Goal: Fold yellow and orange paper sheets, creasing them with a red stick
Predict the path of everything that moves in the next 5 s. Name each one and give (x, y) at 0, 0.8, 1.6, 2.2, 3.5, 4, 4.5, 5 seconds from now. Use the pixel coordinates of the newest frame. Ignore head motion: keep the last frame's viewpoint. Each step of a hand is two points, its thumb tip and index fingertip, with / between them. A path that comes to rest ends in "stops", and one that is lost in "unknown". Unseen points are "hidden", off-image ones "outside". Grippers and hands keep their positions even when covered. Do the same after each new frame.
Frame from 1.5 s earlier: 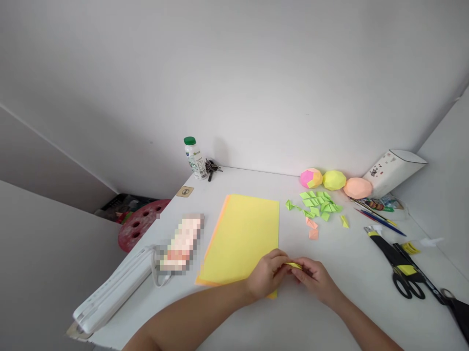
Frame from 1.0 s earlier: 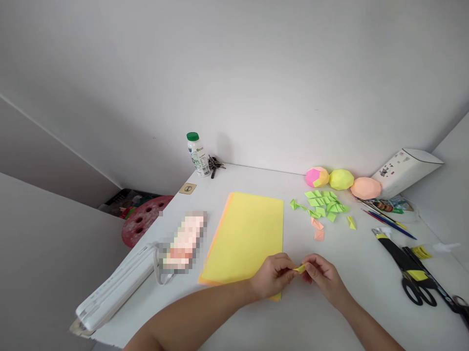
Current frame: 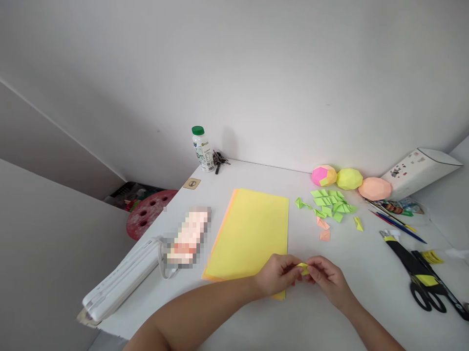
small folded yellow paper piece: (303, 268) (302, 270) (302, 277) (302, 272) (340, 259) stops
small folded peach paper piece: (322, 224) (322, 224) (322, 224) (322, 224) (321, 229) (319, 231) (319, 254) (318, 261)
small folded peach paper piece: (325, 235) (325, 235) (325, 235) (325, 235) (325, 235) (324, 240) (326, 243) (329, 247)
left hand: (305, 269)/(307, 275) (306, 277)/(311, 276) (305, 271)/(305, 291) (307, 270)/(301, 283) (311, 262)/(305, 263) (312, 255)/(303, 256) (308, 260)/(309, 249) (312, 259)/(310, 262)
right hand: (308, 266)/(305, 269) (311, 268)/(308, 271) (304, 272)/(300, 276) (304, 271)/(303, 276) (322, 228)/(323, 224) (318, 227)/(315, 222) (323, 250)/(320, 253) (321, 261)/(318, 266)

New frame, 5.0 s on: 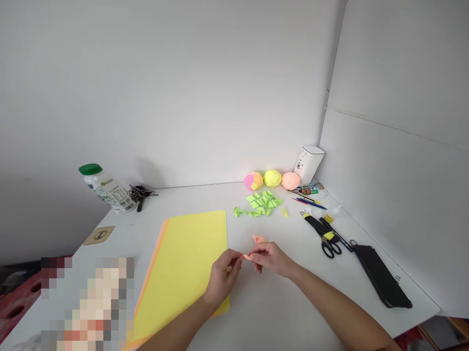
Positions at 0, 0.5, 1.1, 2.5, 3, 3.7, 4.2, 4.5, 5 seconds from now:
small folded yellow paper piece: (268, 246) (268, 246) (268, 246) (268, 246) (263, 248) (248, 264) (249, 255) (248, 256) (248, 259)
small folded peach paper piece: (247, 257) (246, 259) (247, 260) (271, 228) stops
left hand: (243, 258)/(244, 262) (243, 255)/(242, 256) (249, 262)/(253, 265) (246, 255)/(247, 255) (249, 259)/(248, 259) (249, 267)/(253, 262) (246, 259)/(245, 272) (245, 259)/(243, 274) (243, 256)/(243, 266)
right hand: (250, 255)/(250, 262) (251, 260)/(248, 258) (249, 260)/(247, 257) (272, 227)/(270, 228) (268, 251)/(268, 253) (247, 264)/(253, 267) (250, 256)/(248, 254) (249, 256)/(247, 252) (248, 261)/(244, 257)

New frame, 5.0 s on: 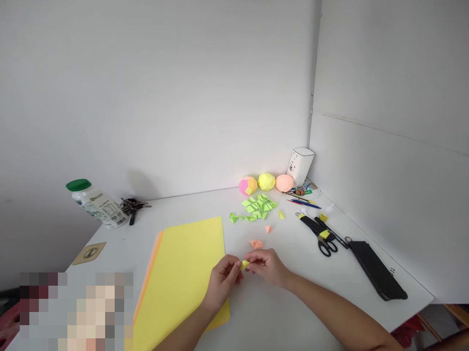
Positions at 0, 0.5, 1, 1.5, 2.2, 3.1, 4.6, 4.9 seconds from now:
small folded yellow paper piece: (245, 264) (245, 277) (253, 251) (266, 233) stops
small folded peach paper piece: (256, 244) (256, 244) (256, 244) (256, 244) (246, 260) (248, 265) (252, 238) (255, 226)
left hand: (241, 261)/(241, 272) (242, 264)/(247, 275) (238, 262)/(243, 261) (242, 263)/(244, 265) (243, 264)/(250, 262) (241, 268)/(250, 264) stops
right hand: (246, 266)/(242, 262) (243, 281)/(248, 277) (254, 249)/(257, 253) (259, 236)/(257, 235) (252, 261)/(244, 262) (249, 264)/(247, 269) (250, 238)/(249, 243) (246, 218)/(247, 215)

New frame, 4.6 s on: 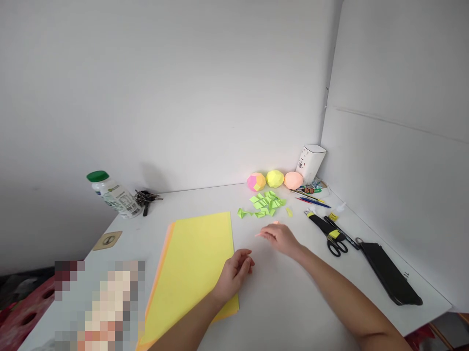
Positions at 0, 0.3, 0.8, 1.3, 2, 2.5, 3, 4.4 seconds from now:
small folded peach paper piece: (260, 234) (264, 223) stops
small folded green paper piece: (257, 215) (261, 213) (246, 248) (249, 258) (248, 256) (258, 236) hidden hidden
yellow paper sheet: (196, 265) (196, 265) (196, 265) (196, 265) (196, 265) (196, 265) (196, 265) (208, 282)
stack of orange paper sheets: (160, 265) (160, 265) (160, 265) (160, 265) (160, 265) (160, 265) (160, 265) (172, 275)
left hand: (250, 259)/(253, 256) (254, 262)/(255, 258) (242, 245)/(244, 244) (247, 250)/(242, 253) (246, 252)/(246, 248) (244, 249)/(245, 243) (250, 253)/(250, 249) (243, 286)/(235, 256)
right hand: (258, 234)/(257, 239) (254, 214)/(255, 212) (244, 244)/(248, 248) (249, 256)/(251, 260) (250, 256)/(247, 257) (260, 232)/(256, 233) (241, 229)/(237, 219) (267, 241)/(260, 236)

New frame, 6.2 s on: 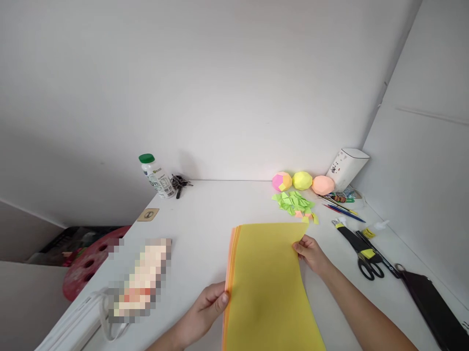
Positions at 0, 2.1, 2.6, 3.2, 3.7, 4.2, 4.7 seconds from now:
yellow paper sheet: (270, 288) (255, 259) (264, 286) (286, 298) (287, 298) (297, 294) (288, 292)
stack of orange paper sheets: (230, 273) hidden (210, 204) (225, 211) stops
right hand: (293, 243)/(291, 244) (292, 242)/(294, 232) (303, 264)/(303, 255) (325, 282)/(327, 270) (338, 281)/(346, 263) (303, 304)/(315, 316) (304, 291)/(290, 277)

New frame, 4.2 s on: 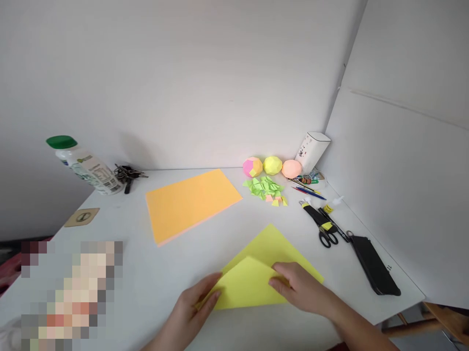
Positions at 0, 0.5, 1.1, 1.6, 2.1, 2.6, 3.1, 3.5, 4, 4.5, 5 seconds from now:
left hand: (217, 291)/(224, 277) (237, 328)/(243, 289) (228, 320)/(235, 287) (230, 320)/(235, 289) (227, 321)/(224, 297) (214, 286)/(219, 274) (220, 300)/(215, 273) (226, 314)/(218, 276) stops
right hand: (270, 280)/(281, 288) (272, 268)/(261, 257) (271, 266)/(258, 255) (275, 274)/(263, 259) (271, 266)/(255, 252) (271, 261)/(261, 248) (269, 258)/(256, 247) stops

